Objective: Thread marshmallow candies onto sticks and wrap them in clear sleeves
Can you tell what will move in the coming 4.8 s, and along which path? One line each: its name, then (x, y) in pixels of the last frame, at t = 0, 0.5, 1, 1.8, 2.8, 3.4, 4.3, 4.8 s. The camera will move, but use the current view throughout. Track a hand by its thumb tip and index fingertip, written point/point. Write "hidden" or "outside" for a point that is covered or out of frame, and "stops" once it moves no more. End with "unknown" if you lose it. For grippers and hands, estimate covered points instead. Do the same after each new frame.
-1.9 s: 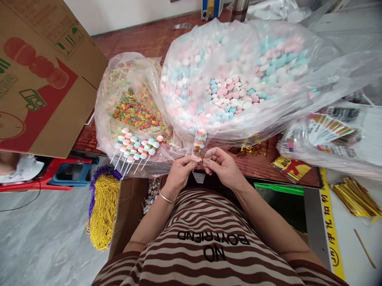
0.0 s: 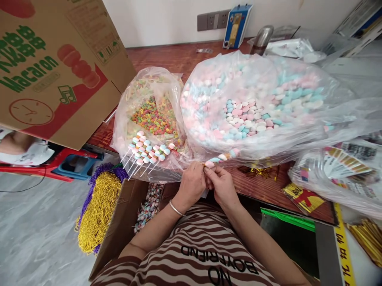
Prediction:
marshmallow skewer in clear sleeve: (220, 158) (220, 158) (212, 157) (211, 153) (212, 150) (202, 150) (215, 153) (214, 149)
left hand: (202, 169)/(207, 171) (203, 166)/(207, 174) (206, 164)/(203, 175) (207, 169)/(203, 175) (207, 167)/(204, 174) (204, 166)/(198, 173) (212, 169)/(209, 172) (206, 165)/(203, 166)
right hand: (205, 167)/(209, 177) (205, 170)/(206, 176) (207, 171)/(209, 175) (210, 170)/(207, 172) (208, 166)/(209, 170) (209, 164)/(205, 159) (211, 169)/(215, 171) (208, 168)/(211, 172)

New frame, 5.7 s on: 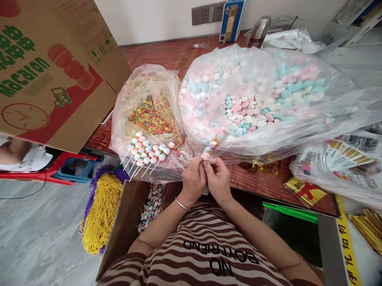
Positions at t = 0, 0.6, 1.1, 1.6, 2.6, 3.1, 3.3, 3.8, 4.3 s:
marshmallow skewer in clear sleeve: (211, 148) (216, 148) (221, 199) (199, 172) (204, 178) (211, 188) (198, 185) (184, 174) (181, 178)
gold twist tie: hidden hidden hidden hidden hidden hidden hidden (188, 168) (183, 176)
left hand: (202, 165)/(203, 159) (205, 163)/(206, 165) (208, 168)/(206, 161) (207, 175)/(215, 162) (214, 190)/(211, 154) (204, 165)/(167, 137) (209, 183)/(197, 143) (192, 177)/(190, 163) (186, 178)/(187, 169)
right hand: (204, 162)/(205, 165) (208, 162)/(214, 166) (212, 172)/(213, 168) (212, 188)/(211, 187) (207, 175)/(203, 175) (191, 184)/(196, 179) (198, 172)/(204, 168) (193, 166)/(194, 164) (185, 175)/(182, 172)

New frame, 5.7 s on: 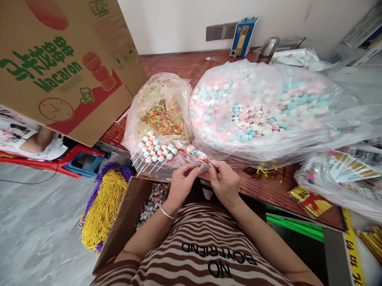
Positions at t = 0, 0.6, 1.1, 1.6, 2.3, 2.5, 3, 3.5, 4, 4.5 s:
marshmallow skewer in clear sleeve: (196, 153) (194, 152) (198, 149) (203, 157) (206, 154) (208, 156) (205, 152) (182, 158) (186, 155) (185, 157)
gold twist tie: (207, 162) hidden hidden hidden hidden hidden hidden (197, 164) (199, 170) (198, 172)
left hand: (201, 167)/(201, 167) (205, 164)/(205, 168) (200, 163)/(202, 171) (207, 172)/(207, 179) (206, 170)/(206, 178) (210, 173)/(211, 181) (206, 171)/(207, 181) (197, 166)/(200, 164) (198, 168)/(208, 168) (195, 170)/(201, 172)
right hand: (211, 166)/(207, 163) (203, 175)/(200, 175) (205, 169)/(205, 171) (204, 171)/(197, 166) (200, 173)/(194, 169) (203, 172)/(196, 169) (203, 163)/(197, 165) (201, 168)/(198, 159) (198, 175)/(199, 185) (197, 181)/(196, 189)

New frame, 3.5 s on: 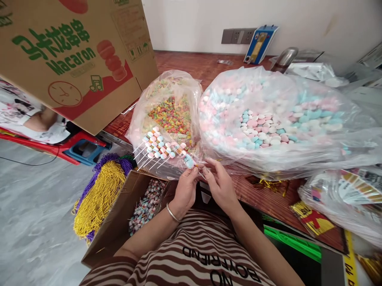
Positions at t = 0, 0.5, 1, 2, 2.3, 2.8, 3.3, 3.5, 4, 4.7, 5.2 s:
marshmallow skewer in clear sleeve: (186, 158) (189, 155) (189, 156) (187, 158) (189, 162) (195, 161) (188, 161) (188, 159) (191, 163) (183, 150) (195, 154)
gold twist tie: (200, 165) (201, 172) (200, 174) (201, 171) (203, 175) (202, 178) (201, 174) hidden hidden hidden hidden
left hand: (200, 167)/(203, 166) (201, 169)/(210, 171) (198, 172)/(203, 175) (201, 175)/(205, 175) (204, 179)/(211, 177) (204, 180)/(207, 176) (203, 175)/(200, 174) (204, 172)/(200, 171) (206, 178)/(206, 176) (199, 168)/(189, 167) (209, 173)/(201, 171)
right hand: (204, 170)/(202, 161) (200, 177)/(199, 187) (199, 183)/(196, 190) (205, 180)/(202, 183) (205, 179)/(205, 185) (207, 176)/(207, 184) (201, 179)/(199, 180) (202, 182)/(201, 172) (204, 177)/(205, 183) (286, 201)/(278, 198) (281, 186)/(281, 184)

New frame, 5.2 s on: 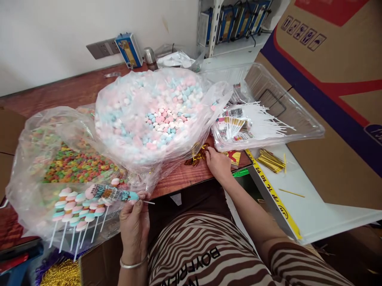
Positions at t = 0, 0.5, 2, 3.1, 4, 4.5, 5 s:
marshmallow skewer in clear sleeve: (115, 195) (124, 191) (169, 166) (156, 164) (151, 196) (142, 260) (133, 248)
gold twist tie: hidden hidden (165, 181) (161, 180) (158, 188) (147, 215) (133, 226)
left hand: (142, 199)/(138, 201) (147, 197)/(144, 199) (162, 180)/(163, 180) (157, 180)/(161, 182) (145, 194)/(136, 183) (162, 226)/(132, 177) (132, 202)/(86, 184)
right hand: (207, 153)/(208, 151) (210, 151)/(211, 153) (167, 182)/(172, 186) (161, 183)/(160, 181) (157, 187)/(163, 190) (153, 214)/(154, 222) (133, 216)/(140, 219)

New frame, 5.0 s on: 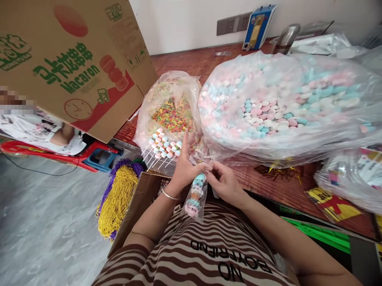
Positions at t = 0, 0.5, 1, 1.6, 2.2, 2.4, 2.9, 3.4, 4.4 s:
marshmallow skewer in clear sleeve: (196, 193) (180, 162) (160, 188) hidden hidden hidden hidden hidden hidden
gold twist tie: (202, 180) (189, 179) (166, 185) hidden hidden hidden hidden hidden hidden
gold twist tie: hidden hidden hidden hidden hidden hidden (304, 171) (280, 170) hidden
left hand: (211, 163)/(190, 129) (189, 160)/(171, 139) (170, 191)/(169, 173) (178, 197)/(180, 180) (211, 199)/(220, 186) (217, 200)/(227, 188) (270, 165)/(268, 155) (270, 168)/(268, 170) (172, 162)/(173, 160)
right hand: (204, 173)/(207, 179) (189, 179)/(191, 185) (161, 190)/(162, 190) (192, 196)/(191, 199) (300, 173)/(298, 168) (290, 166)/(288, 165) (306, 175)/(297, 175) (271, 179)/(267, 182) (233, 167)/(231, 168)

